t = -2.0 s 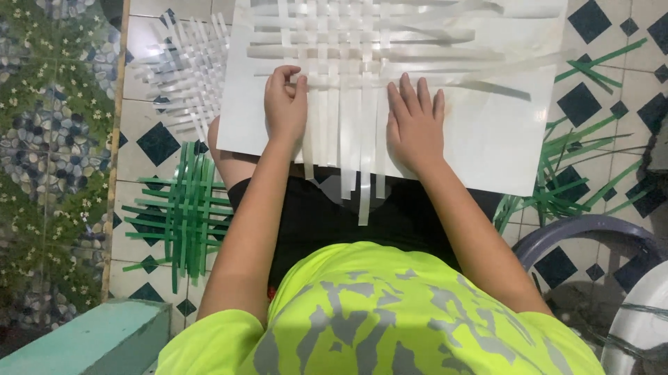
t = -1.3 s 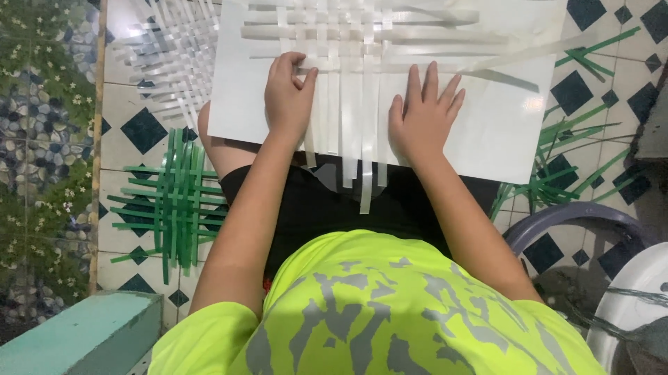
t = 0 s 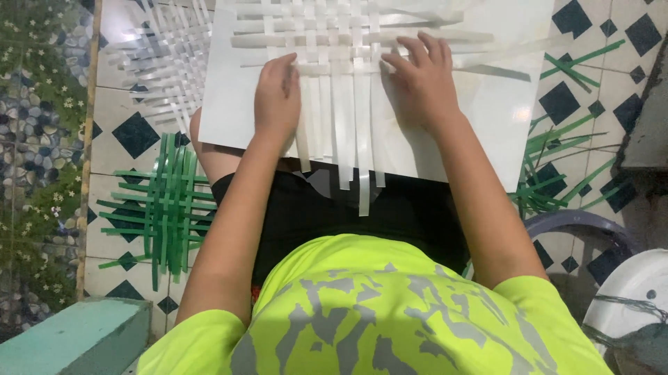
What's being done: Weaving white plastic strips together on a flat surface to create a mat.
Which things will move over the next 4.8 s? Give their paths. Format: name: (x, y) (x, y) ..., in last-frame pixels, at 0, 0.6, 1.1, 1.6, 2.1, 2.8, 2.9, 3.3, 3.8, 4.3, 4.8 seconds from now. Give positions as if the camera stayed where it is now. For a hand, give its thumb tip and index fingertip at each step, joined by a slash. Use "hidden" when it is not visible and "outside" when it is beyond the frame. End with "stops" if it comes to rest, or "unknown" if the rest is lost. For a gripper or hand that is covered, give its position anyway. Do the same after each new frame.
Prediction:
white woven strip mat: (334, 42) (326, 43) (326, 40) (327, 38) (326, 33) (322, 26) (322, 27) (324, 26) (337, 36) (342, 34) (343, 34)
left hand: (292, 71)/(296, 57) (257, 83)/(264, 51) (282, 75)/(270, 55) (288, 77)/(276, 53) (270, 28)/outside (267, 14)/outside (268, 15)/outside (267, 16)/outside (318, 77)/(332, 37) (315, 63)/(323, 33) (310, 58)/(322, 36)
right hand: (396, 69)/(386, 59) (385, 70)/(379, 46) (385, 70)/(379, 47) (384, 69)/(377, 46) (385, 68)/(378, 45) (385, 67)/(376, 45) (385, 67)/(376, 45) (381, 67)/(373, 43) (390, 66)/(392, 60) (396, 63)/(400, 64) (397, 64)/(403, 62)

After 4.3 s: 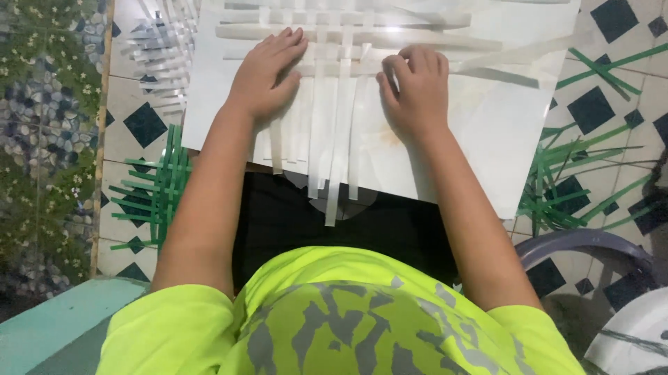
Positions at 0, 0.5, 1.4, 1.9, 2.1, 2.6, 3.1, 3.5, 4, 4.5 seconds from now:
white woven strip mat: (326, 42) (326, 42) (320, 53) (323, 50) (324, 48) (324, 49) (318, 47) (318, 46) (303, 44) (304, 46)
long white plastic strip: (423, 65) (434, 66) (410, 65) (415, 62) (418, 60) (419, 60) (411, 60) (413, 58) (408, 61) (408, 65)
left hand: (296, 73)/(307, 39) (291, 66)/(306, 42) (281, 83)/(279, 56) (282, 83)/(278, 65) (283, 82)/(278, 63) (283, 82)/(277, 67) (278, 75)/(279, 62) (277, 74)/(274, 48) (304, 156)/(306, 124) (296, 141)/(296, 138)
right hand: (384, 74)/(388, 75) (386, 74)/(392, 73) (386, 70)/(390, 66) (393, 66)/(394, 63) (394, 66)/(396, 63) (400, 63)/(402, 56) (325, 70)/(310, 67) (325, 63)/(314, 58) (315, 71)/(307, 59) (316, 68)/(302, 57)

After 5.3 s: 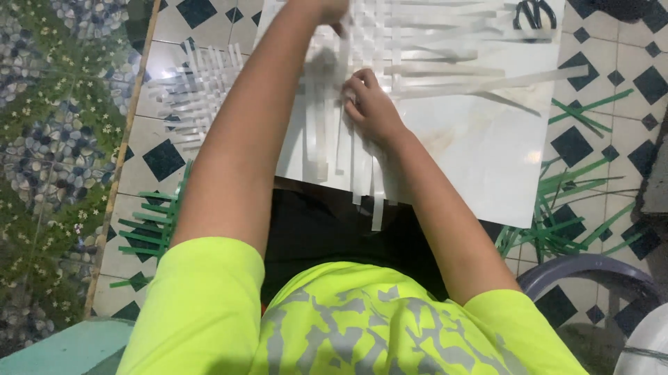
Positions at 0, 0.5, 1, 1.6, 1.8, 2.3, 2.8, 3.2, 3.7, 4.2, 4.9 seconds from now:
white woven strip mat: (355, 52) (354, 72) (350, 78) (349, 78) (349, 79) (351, 82) (352, 84) (351, 83) (349, 84) (346, 84) (350, 89)
long white plastic strip: (444, 89) (446, 92) (440, 93) (440, 93) (439, 94) (442, 97) (435, 101) (428, 104) (420, 105) (394, 104) (394, 104)
left hand: (344, 28)/(346, 32) (346, 115)/(338, 129) (317, 134)/(303, 107) (316, 134)/(308, 109) (313, 133)/(311, 106) (308, 137)/(319, 117) (316, 131)/(320, 116) (316, 130)/(317, 113) (310, 130)/(316, 117) (324, 189)/(329, 165) (312, 186)/(309, 168)
right hand: (350, 103)/(345, 93) (359, 100)/(357, 97) (331, 113)/(330, 98) (342, 94)/(342, 86) (399, 90)/(391, 83) (437, 105)/(436, 99) (420, 117)/(417, 101) (421, 120)/(417, 105) (423, 120)/(417, 110) (337, 112)/(332, 110) (343, 120)/(325, 101)

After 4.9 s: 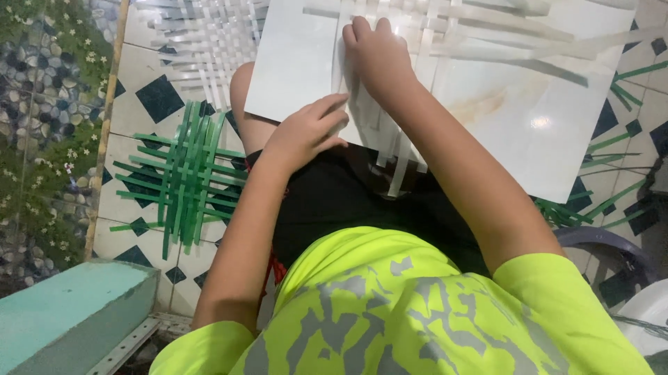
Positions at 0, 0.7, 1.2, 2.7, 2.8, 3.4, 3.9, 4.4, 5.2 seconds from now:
white woven strip mat: (397, 26) (399, 30) (407, 15) (398, 13) (399, 13) (398, 16) (396, 26) stops
long white plastic strip: (506, 53) (506, 53) (506, 53) (495, 27) (492, 24) (515, 55) (483, 75) (457, 76) (450, 56)
left hand: (343, 141)/(342, 119) (324, 99)/(342, 83) (385, 2)/(384, 1) (363, 61)/(330, 55) (359, 55)/(333, 48) (409, 87)/(385, 42) stops
right hand: (377, 65)/(361, 39) (387, 56)/(366, 32) (376, 61)/(374, 51) (472, 46)/outside (499, 42)/outside (508, 57)/(511, 51) (469, 82)/(471, 82) (442, 89)/(450, 79) (442, 68)/(444, 56)

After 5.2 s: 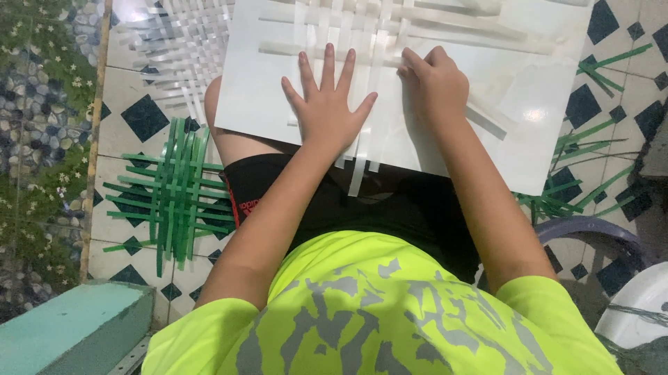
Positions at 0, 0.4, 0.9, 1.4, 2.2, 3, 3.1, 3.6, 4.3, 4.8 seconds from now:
white woven strip mat: (352, 33) (359, 27) (349, 25) (354, 15) (357, 20) (358, 24) (359, 25) (357, 29) (358, 22) (358, 22)
long white plastic strip: (391, 61) (395, 57) (389, 51) (391, 37) (394, 48) (393, 46) (393, 47) (392, 50) (395, 48) (397, 42)
left hand: (375, 94)/(350, 50) (315, 43)/(313, 19) (291, 34)/(297, 8) (291, 21)/(295, 10) (307, 51)/outside (282, 41)/outside (287, 48)/outside (281, 37)/(297, 1) (284, 26)/(299, 5) (306, 49)/outside
right hand: (408, 70)/(407, 58) (415, 70)/(414, 43) (412, 60)/(416, 31) (418, 45)/(417, 32) (419, 52)/(420, 38) (429, 41)/(424, 42) (426, 46)/(422, 45) (425, 52)/(419, 46) (426, 51)/(419, 40) (427, 48)/(421, 17)

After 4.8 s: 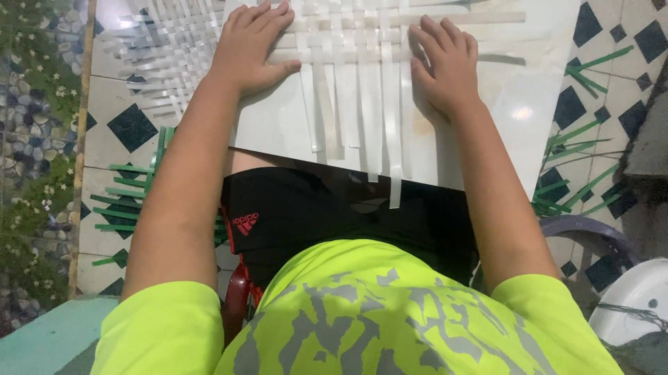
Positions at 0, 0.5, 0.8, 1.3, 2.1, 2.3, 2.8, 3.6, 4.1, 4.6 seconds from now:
white woven strip mat: (350, 35) (353, 30) (354, 29) (352, 34) (350, 27) (349, 25) (353, 20) (351, 36) (347, 56) (360, 90)
left hand: (298, 64)/(292, 14) (300, 63)/(294, 15) (299, 57)/(293, 14) (299, 57)/(291, 13) (286, 29)/(288, 9) (285, 29)/(287, 8) (286, 25)/(288, 5) (268, 22)/(281, 10) (365, 71)/(351, 29) (373, 101)/(363, 64)
right hand: (418, 61)/(411, 30) (416, 56)/(414, 33) (416, 51)/(415, 25) (417, 54)/(416, 33) (422, 22)/outside (420, 25)/outside (423, 19)/(424, 4) (426, 74)/(421, 56) (413, 128)/(403, 102) (405, 156)/(394, 124)

